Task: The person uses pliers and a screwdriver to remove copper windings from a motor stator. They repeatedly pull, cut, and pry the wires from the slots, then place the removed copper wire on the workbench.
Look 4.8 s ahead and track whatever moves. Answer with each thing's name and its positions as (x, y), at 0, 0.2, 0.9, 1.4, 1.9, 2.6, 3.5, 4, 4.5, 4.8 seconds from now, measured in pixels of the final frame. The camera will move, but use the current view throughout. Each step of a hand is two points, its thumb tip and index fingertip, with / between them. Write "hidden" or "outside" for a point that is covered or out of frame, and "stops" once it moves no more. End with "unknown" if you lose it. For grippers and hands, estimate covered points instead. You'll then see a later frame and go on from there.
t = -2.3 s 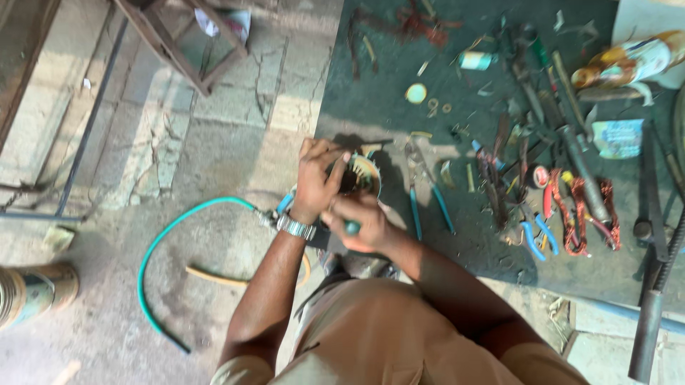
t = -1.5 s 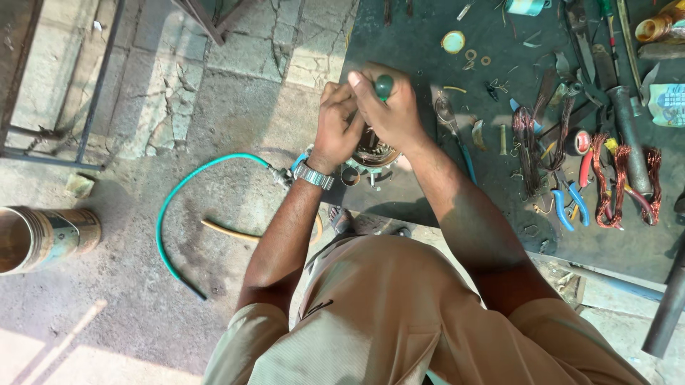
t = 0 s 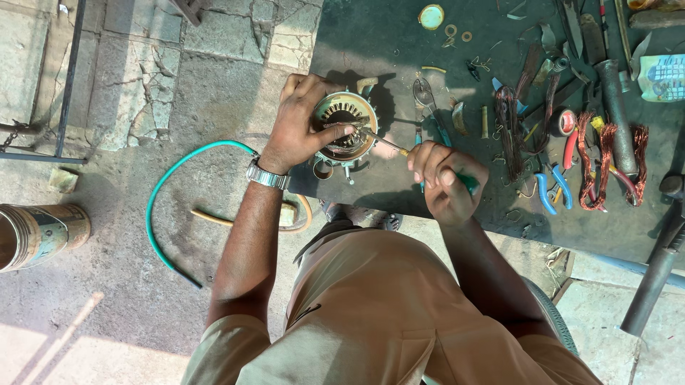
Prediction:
green-handled screwdriver: (412, 156) (414, 157) (420, 158) (409, 164) (411, 157) (401, 160) (375, 188) (381, 190) (378, 209) (372, 205)
round motor stator: (345, 126) (346, 126) (341, 136) (339, 136) (342, 126) (348, 131) (339, 126) (330, 129) (333, 124) (346, 135)
left hand: (352, 134)/(341, 94) (354, 134)/(340, 92) (365, 132)/(329, 104) (362, 130)/(327, 103) (345, 119)/(333, 95) (344, 156)/(344, 91) (341, 107)/(335, 87) (333, 99)/(327, 92) (331, 93)/(327, 92) (342, 102)/(338, 101)
right hand: (448, 172)/(442, 185) (443, 175)/(446, 189) (459, 160)/(459, 184) (452, 161)/(453, 181) (457, 158)/(454, 180) (396, 146)/(398, 176) (391, 217)/(391, 221) (395, 220)/(390, 202) (378, 228)/(370, 201) (371, 224)/(370, 193)

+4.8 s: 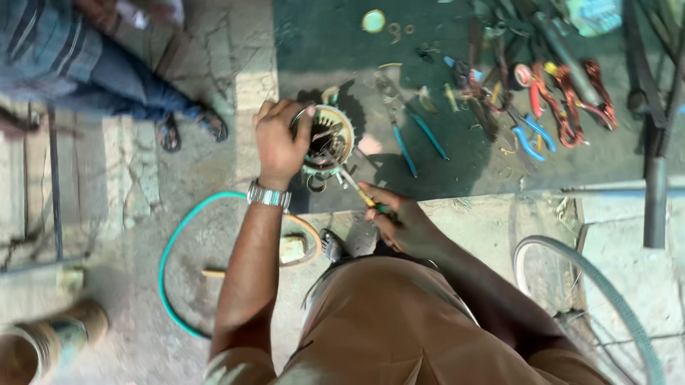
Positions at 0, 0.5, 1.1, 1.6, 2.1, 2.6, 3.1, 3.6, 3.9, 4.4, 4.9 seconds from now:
green-handled screwdriver: (368, 200) (357, 196) (363, 199) (427, 170) (467, 125) (474, 133) stops
round motor stator: (323, 139) (333, 141) (326, 139) (333, 137) (333, 135) (334, 165) stops
thick dark copper wire bundle: (474, 94) (474, 94) (474, 94) (474, 94) (474, 94) (470, 92) (494, 99) (465, 63) (360, 28) (210, 105) (185, 166)
bent loop of copper winding: hidden hidden (354, 57) (354, 57) (354, 57) (354, 57) (345, 84) (329, 87) (292, 66) (195, 92) (170, 147)
left hand: (310, 111)/(307, 112) (320, 111)/(317, 114) (323, 142)/(312, 108) (322, 144)/(309, 102) (320, 144)/(312, 103) (316, 117)/(285, 71) (326, 81)/(322, 65) (327, 81)/(324, 60) (289, 77)/(271, 39) (199, 103)/(175, 109) (171, 158)/(146, 168)
right hand: (373, 215)/(363, 188) (359, 208)/(341, 189) (359, 205)/(343, 187) (427, 189)/(425, 173) (487, 126)/(490, 109) (476, 121)/(487, 103) (489, 111)/(507, 92) (473, 91)/(482, 85) (367, 58)/(374, 40) (240, 118)/(225, 102) (256, 147)/(232, 117)

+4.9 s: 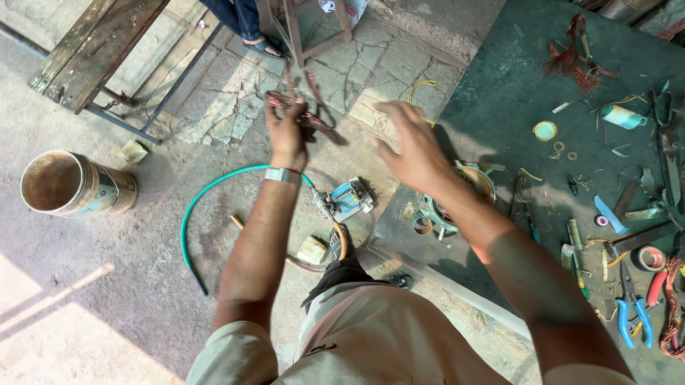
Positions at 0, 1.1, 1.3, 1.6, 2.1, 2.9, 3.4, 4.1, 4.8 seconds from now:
thick dark copper wire bundle: (300, 114) (148, 18) (147, 16) (146, 12) outside outside outside outside outside
bent loop of copper winding: (303, 93) outside outside outside outside outside outside outside outside
left hand: (298, 101)/(272, 95) outside/(120, 2) outside outside outside outside outside outside outside
right hand: (378, 141)/(381, 106) (431, 205)/(434, 186) (439, 203)/(446, 187) (411, 204)/(442, 177) (389, 197)/(442, 164) (393, 202)/(421, 167) (397, 208)/(425, 175) (401, 214)/(429, 179) (402, 216)/(429, 182)

